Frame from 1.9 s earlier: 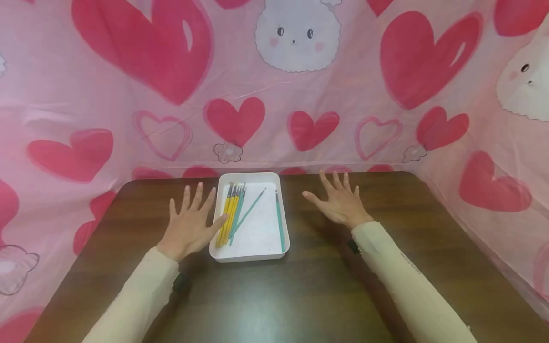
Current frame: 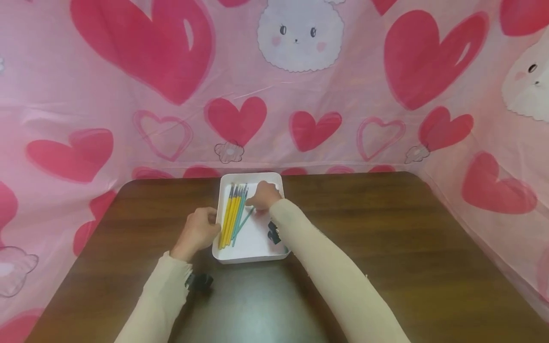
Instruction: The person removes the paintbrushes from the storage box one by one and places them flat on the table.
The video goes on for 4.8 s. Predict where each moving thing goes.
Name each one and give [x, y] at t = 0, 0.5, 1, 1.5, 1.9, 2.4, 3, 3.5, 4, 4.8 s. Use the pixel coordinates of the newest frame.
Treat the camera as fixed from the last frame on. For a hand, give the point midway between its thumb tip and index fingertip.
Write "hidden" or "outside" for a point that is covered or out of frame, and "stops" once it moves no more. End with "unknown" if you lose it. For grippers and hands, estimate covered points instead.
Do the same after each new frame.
teal paintbrush: [249, 214] [248, 216] [252, 216] [254, 216] [254, 216] [261, 212] [277, 210] [288, 206] [298, 204] [303, 209]
right hand: [251, 201] [250, 206] [249, 208] [249, 210] [252, 208] [261, 208] [276, 207] [287, 205] [298, 205] [303, 210]

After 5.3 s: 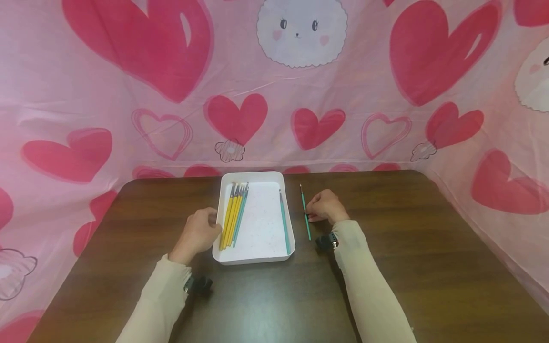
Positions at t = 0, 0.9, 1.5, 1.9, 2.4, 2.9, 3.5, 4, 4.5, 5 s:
teal paintbrush: [284, 221] [284, 221] [284, 221] [283, 223] [271, 222] [268, 216] [275, 213] [284, 212] [295, 210] [306, 207]
right hand: [307, 212] [296, 200] [278, 202] [272, 205] [268, 212] [266, 211] [273, 207] [283, 206] [294, 204] [305, 201]

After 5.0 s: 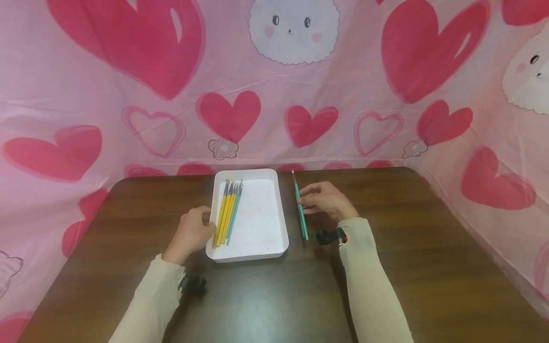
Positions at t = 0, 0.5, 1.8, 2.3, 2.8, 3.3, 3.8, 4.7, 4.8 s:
teal paintbrush: [300, 205] [307, 203] [312, 205] stops
right hand: [299, 199] [306, 197] [313, 200] [312, 201] [312, 200] [314, 197] [301, 193] [259, 197] [253, 198]

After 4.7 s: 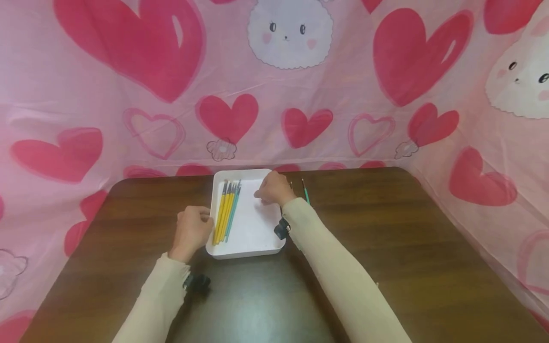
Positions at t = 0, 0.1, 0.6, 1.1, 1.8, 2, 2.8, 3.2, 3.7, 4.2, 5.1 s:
teal paintbrush: [233, 212] [233, 212] [233, 212] [237, 212] [243, 212] [246, 211] [268, 202] [280, 200] [296, 196] [309, 197] [320, 199]
right hand: [258, 196] [252, 197] [237, 198] [234, 198] [242, 195] [244, 196] [265, 192] [276, 190] [292, 186] [305, 184] [318, 192]

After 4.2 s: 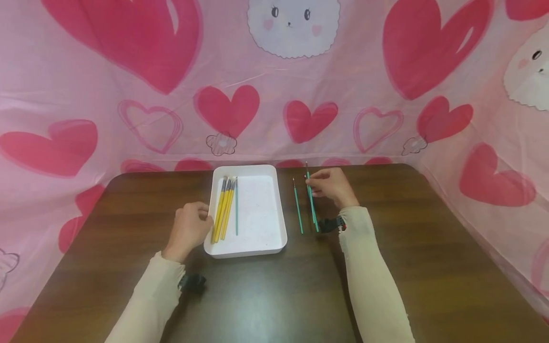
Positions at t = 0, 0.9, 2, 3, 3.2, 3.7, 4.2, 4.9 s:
teal paintbrush: [311, 195] [324, 198] [327, 202] stops
right hand: [307, 181] [322, 189] [325, 196] [325, 192] [320, 187] [297, 183] [269, 185] [239, 195]

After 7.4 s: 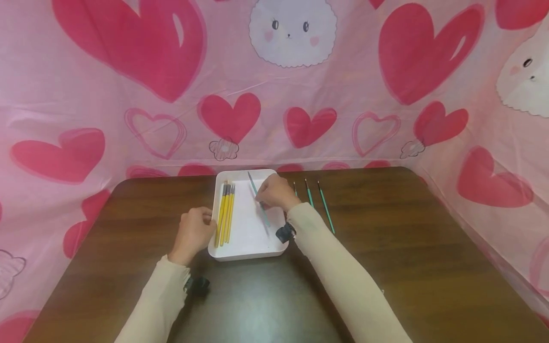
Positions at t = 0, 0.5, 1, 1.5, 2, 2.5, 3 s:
teal paintbrush: [258, 200] [276, 198] [293, 199] [305, 195] [313, 198] [324, 197] [331, 199]
right hand: [257, 199] [272, 196] [291, 198] [303, 196] [312, 196] [323, 195] [330, 196]

